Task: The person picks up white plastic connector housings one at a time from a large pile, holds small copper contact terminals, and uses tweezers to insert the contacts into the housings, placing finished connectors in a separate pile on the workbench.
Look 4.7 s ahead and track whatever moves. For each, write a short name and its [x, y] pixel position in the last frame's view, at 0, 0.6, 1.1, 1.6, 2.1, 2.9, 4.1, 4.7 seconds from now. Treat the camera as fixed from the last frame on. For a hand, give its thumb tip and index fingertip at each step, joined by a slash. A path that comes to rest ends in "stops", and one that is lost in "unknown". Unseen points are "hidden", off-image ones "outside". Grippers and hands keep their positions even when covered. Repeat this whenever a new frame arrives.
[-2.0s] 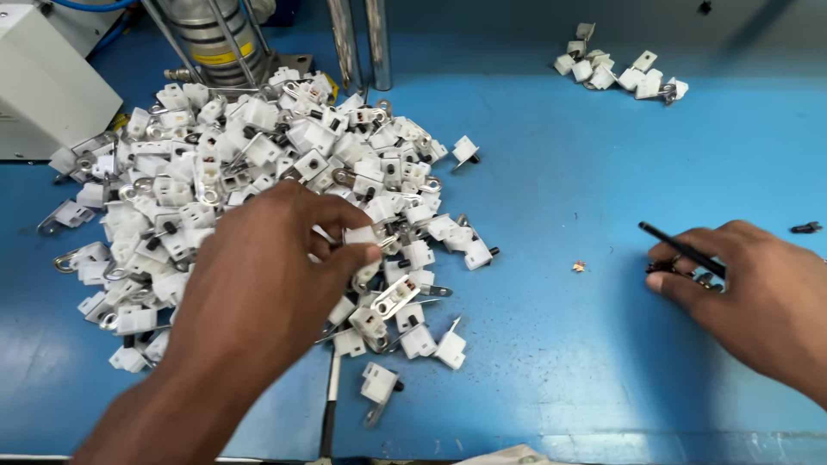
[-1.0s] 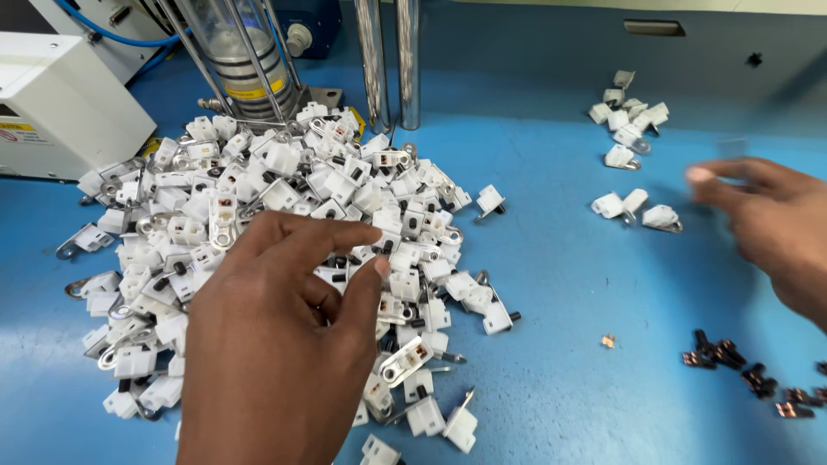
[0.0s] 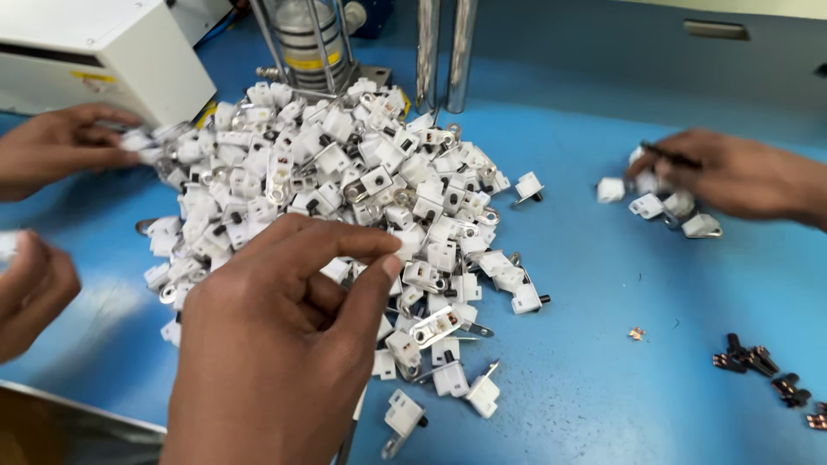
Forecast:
black tweezers: [673, 156] [627, 167] [803, 371] outside outside [817, 283] [818, 338] [784, 327]
white connector housing with metal tab: hidden [612, 192] [514, 358] [598, 358] [593, 326] [594, 345] [575, 380] [575, 368]
small bunch of white housings: [662, 196] [642, 223] [679, 231] stops
black and copper contact terminal: hidden hidden hidden [707, 326] [622, 323] hidden hidden hidden
left hand: [381, 274]/[382, 257] [523, 268]/[514, 228] [573, 380]/[559, 355] [633, 400]/[622, 358] [636, 358]/[605, 336] [637, 387]/[613, 349] [597, 397]/[576, 377] [586, 408]/[579, 367]
right hand: [663, 158]/[647, 163] [596, 200]/[610, 174] [674, 394]/[682, 360] [728, 345]/[729, 339] [693, 349]/[707, 327] [780, 272]/[717, 248] [725, 364]/[744, 344] [693, 359]/[706, 336]

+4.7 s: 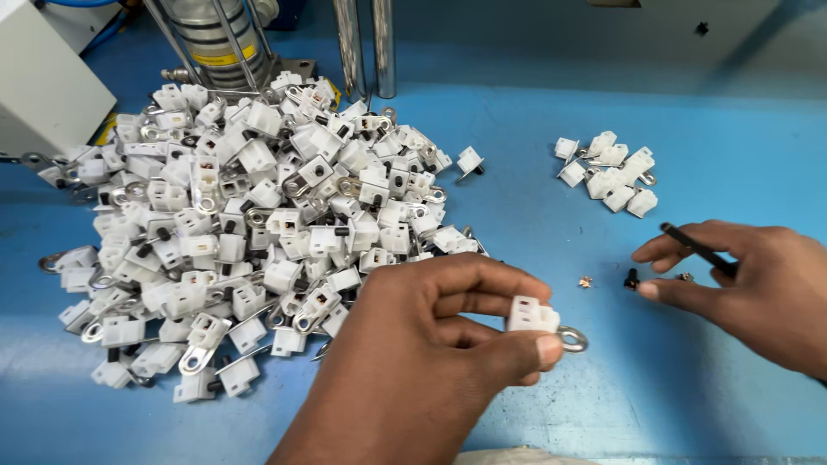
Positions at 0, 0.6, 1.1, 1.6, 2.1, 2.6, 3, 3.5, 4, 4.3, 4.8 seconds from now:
black tweezers: [702, 252] [685, 253] [688, 224] [696, 179] [670, 153] [649, 161] [595, 153] [590, 241] [689, 263] [741, 239] [667, 248]
white connector housing with metal tab: [536, 319] [564, 302] [554, 266] [545, 273] [560, 269] [511, 275] [287, 146] hidden hidden hidden hidden
white connector housing with metal tab: hidden hidden hidden hidden hidden [566, 165] [570, 172] [527, 264] [563, 306] [580, 312] [567, 313]
black and copper contact terminal: [632, 278] [597, 263] [555, 246] [545, 267] hidden hidden hidden hidden hidden hidden hidden
black and copper contact terminal: hidden hidden hidden hidden hidden hidden hidden hidden [653, 280] [618, 258] [573, 300]
left hand: [552, 353]/[540, 318] [594, 327]/[571, 315] [590, 288]/[551, 275] [574, 299]/[544, 294] [587, 289]/[559, 291] [525, 288]/[506, 282] [294, 161]/[276, 149] [545, 290]/[529, 237] [597, 341]/[582, 300] [611, 353]/[586, 324] [581, 354]/[577, 328]
right hand: [635, 295]/[642, 273] [618, 262]/[627, 257] [595, 233]/[591, 233] [711, 131]/[661, 133] [722, 99]/[651, 108] [643, 135]/[595, 156] [574, 189]/[596, 155] [570, 242]/[575, 291] [652, 286]/[658, 273] [646, 262]/[632, 251] [614, 291]/[587, 279]

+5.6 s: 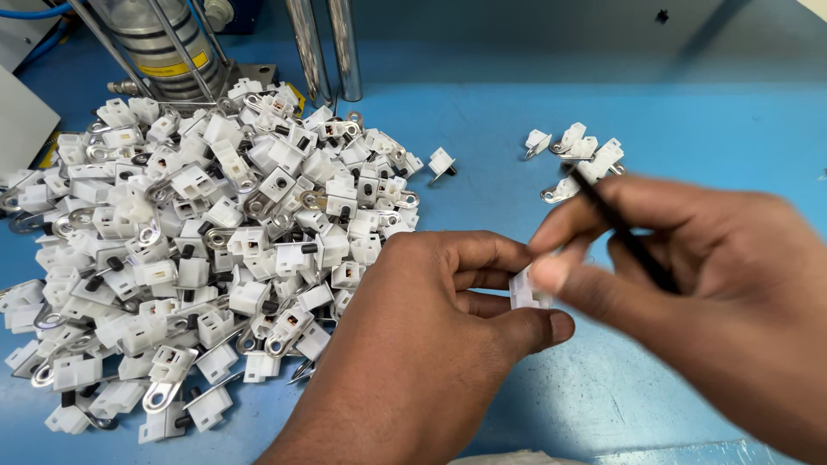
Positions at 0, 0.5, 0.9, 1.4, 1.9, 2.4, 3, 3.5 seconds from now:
black tweezers: [625, 235] [621, 230] [615, 235] [591, 234] [621, 253] [689, 167] [665, 170] [599, 190]
white connector housing with metal tab: [527, 289] [521, 284] [517, 290] [504, 291] [504, 295] [537, 297] [422, 228] hidden
white connector housing with metal tab: [563, 190] [563, 190] [563, 190] [563, 190] [563, 190] [563, 190] [563, 190] [538, 222]
black and copper contact terminal: [536, 282] [529, 271] [526, 277] [511, 278] [511, 282] [545, 283] hidden hidden
left hand: [565, 327]/[545, 291] [553, 324]/[526, 287] [541, 327]/[512, 281] [526, 327]/[503, 281] [536, 331]/[517, 291] [573, 342]/[541, 310] [427, 267]/[413, 222] [329, 201]/[321, 125]
right hand: [573, 253]/[577, 231] [563, 252]/[555, 247] [553, 271]/[568, 262] [531, 275]/[542, 271] [598, 201]/[571, 211] [703, 130]/[657, 124] [647, 138]/[640, 131] [551, 240]/[563, 220]

